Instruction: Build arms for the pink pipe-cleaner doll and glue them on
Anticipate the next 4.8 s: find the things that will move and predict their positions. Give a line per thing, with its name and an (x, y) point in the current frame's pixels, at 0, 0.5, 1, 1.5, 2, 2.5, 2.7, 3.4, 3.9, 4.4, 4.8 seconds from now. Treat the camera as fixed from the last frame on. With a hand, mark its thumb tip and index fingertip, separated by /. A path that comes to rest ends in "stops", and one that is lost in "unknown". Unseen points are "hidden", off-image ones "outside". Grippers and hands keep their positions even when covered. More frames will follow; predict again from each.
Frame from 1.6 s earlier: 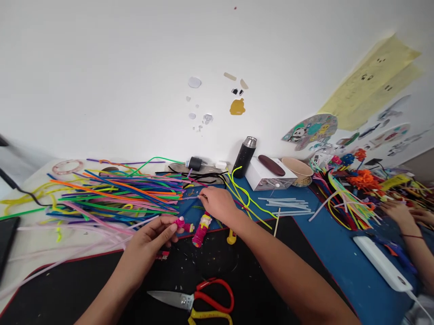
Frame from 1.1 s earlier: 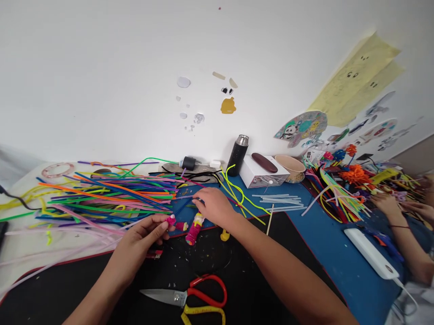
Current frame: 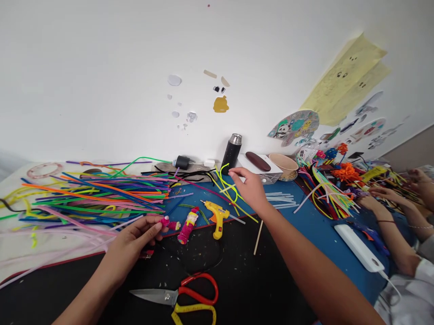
straight yellow pipe cleaner: (239, 207) (239, 207) (239, 207) (235, 205) (234, 186) (229, 223) (207, 246) (186, 267) (186, 272) (180, 273) (178, 267)
left hand: (165, 222)/(164, 222) (168, 223)/(167, 224) (168, 223)/(167, 224) (169, 223)/(168, 224) (170, 223)/(168, 224) (162, 221)/(162, 225) (160, 220)/(161, 224) (161, 224)/(160, 220) (164, 226)/(166, 228) (167, 229)/(168, 232) (158, 222)/(158, 228)
right hand: (230, 175)/(226, 174) (212, 177)/(204, 178) (226, 176)/(222, 178) (217, 187)/(219, 187) (227, 168)/(226, 172) (209, 199)/(210, 205) (187, 227)/(190, 231) (171, 247)/(174, 253) (171, 244)/(173, 250) (165, 245)/(167, 251) (210, 225)/(210, 232)

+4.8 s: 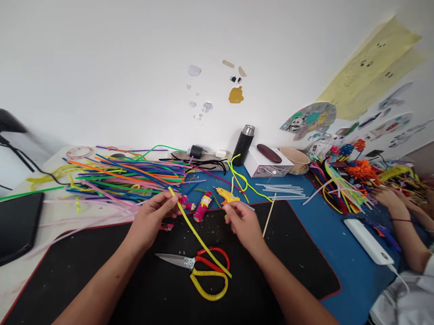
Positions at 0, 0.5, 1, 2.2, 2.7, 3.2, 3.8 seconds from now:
straight yellow pipe cleaner: (197, 236) (198, 238) (197, 241) (187, 254) (184, 255) (179, 257) (173, 256)
yellow hot glue gun: (229, 198) (227, 198) (232, 196) (215, 204) (211, 209) (208, 215) (194, 227)
right hand: (224, 206)/(223, 212) (224, 206)/(231, 205) (230, 201)/(239, 205) (219, 209)/(219, 215) (213, 216)/(219, 219) (217, 214)/(211, 233) (206, 223)/(197, 257)

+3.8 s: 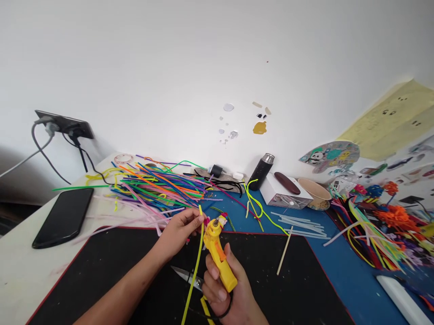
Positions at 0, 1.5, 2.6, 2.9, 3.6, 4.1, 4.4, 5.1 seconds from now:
straight yellow pipe cleaner: (196, 269) (210, 264) (212, 270) stops
yellow hot glue gun: (215, 245) (224, 225) (228, 226) stops
right hand: (227, 243)/(216, 276) (230, 228)/(218, 242) (221, 227)/(219, 244) (219, 228)/(218, 246) stops

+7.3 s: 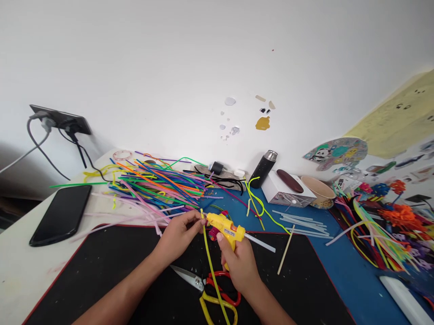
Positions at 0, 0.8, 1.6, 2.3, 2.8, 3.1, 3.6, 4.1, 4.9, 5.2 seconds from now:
straight yellow pipe cleaner: (213, 272) (213, 272) (212, 272) (212, 270) (214, 272) (214, 272) (214, 272) (215, 273) (217, 258) (216, 254)
yellow hot glue gun: (228, 231) (229, 231) (228, 231) (232, 229) (258, 224) (250, 221) stops
left hand: (206, 220)/(203, 228) (205, 220)/(203, 228) (206, 220)/(203, 229) (206, 220)/(203, 229) (207, 220)/(203, 229) (207, 220)/(203, 229) (207, 220)/(203, 229) (209, 220)/(204, 229) (204, 215)/(199, 223) (203, 212)/(197, 221)
right hand: (216, 231)/(216, 249) (216, 233)/(219, 253) (217, 232)/(218, 252) (222, 230)/(222, 245) (259, 216)/(249, 222) (254, 218)/(241, 220) (253, 224)/(247, 231) (224, 234)/(223, 229) (205, 219)/(201, 229) (205, 218)/(199, 232)

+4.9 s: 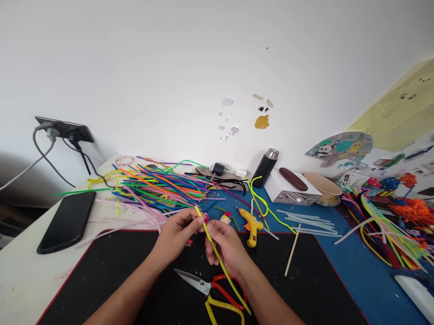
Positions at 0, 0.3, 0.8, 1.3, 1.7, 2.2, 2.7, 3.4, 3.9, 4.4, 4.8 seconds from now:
small pink pipe-cleaner doll piece: (205, 218) (205, 214) (204, 215) (200, 211) (200, 211) (197, 208) (190, 201) (187, 201) (192, 205) (199, 209) (201, 210)
straight yellow pipe cleaner: (220, 261) (219, 257) (231, 256) (233, 259) stops
left hand: (205, 217)/(201, 226) (204, 214)/(199, 223) (202, 213)/(201, 219) (201, 211)/(200, 204) (202, 212)/(201, 206) (198, 209)/(198, 203) (188, 204)/(189, 198) (186, 203)/(187, 198) (191, 205)/(192, 203) (202, 212)/(199, 210) (204, 212)/(199, 210)
right hand: (207, 221)/(204, 232) (207, 220)/(201, 235) (220, 219)/(217, 233) (217, 222)/(217, 233) (218, 223)/(219, 232) (216, 224)/(217, 234) (217, 224)/(217, 233) (216, 224)/(217, 235) stops

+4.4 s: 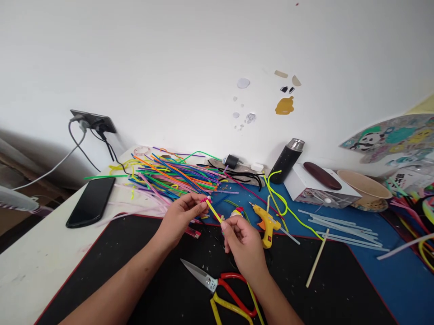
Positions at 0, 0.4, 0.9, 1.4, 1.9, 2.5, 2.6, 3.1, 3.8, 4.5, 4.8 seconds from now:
small pink pipe-cleaner doll piece: (207, 200) (209, 201) (210, 202) (209, 202) (210, 202) (209, 203) (209, 203) (208, 203) (211, 207) (219, 218) (215, 225)
straight yellow pipe cleaner: (241, 260) (242, 260) (242, 262) (242, 262) (242, 262) (243, 263) (243, 263) (243, 263) (243, 266) (247, 272) (249, 275)
left hand: (210, 203)/(207, 201) (212, 204)/(208, 202) (212, 205)/(209, 202) (211, 205)/(209, 202) (212, 205)/(210, 202) (210, 202)/(208, 206) (209, 202)/(208, 206) (209, 201)/(205, 206) (212, 204)/(208, 210) (221, 219)/(218, 222) (220, 218)/(218, 221)
right hand: (222, 220)/(223, 232) (222, 220)/(225, 233) (222, 221)/(224, 233) (222, 222)/(225, 233) (223, 222)/(225, 234) (222, 223)/(225, 234) (222, 223)/(225, 235) (221, 224)/(223, 234) (220, 222)/(218, 223) (218, 224)/(218, 227) (218, 222)/(219, 229)

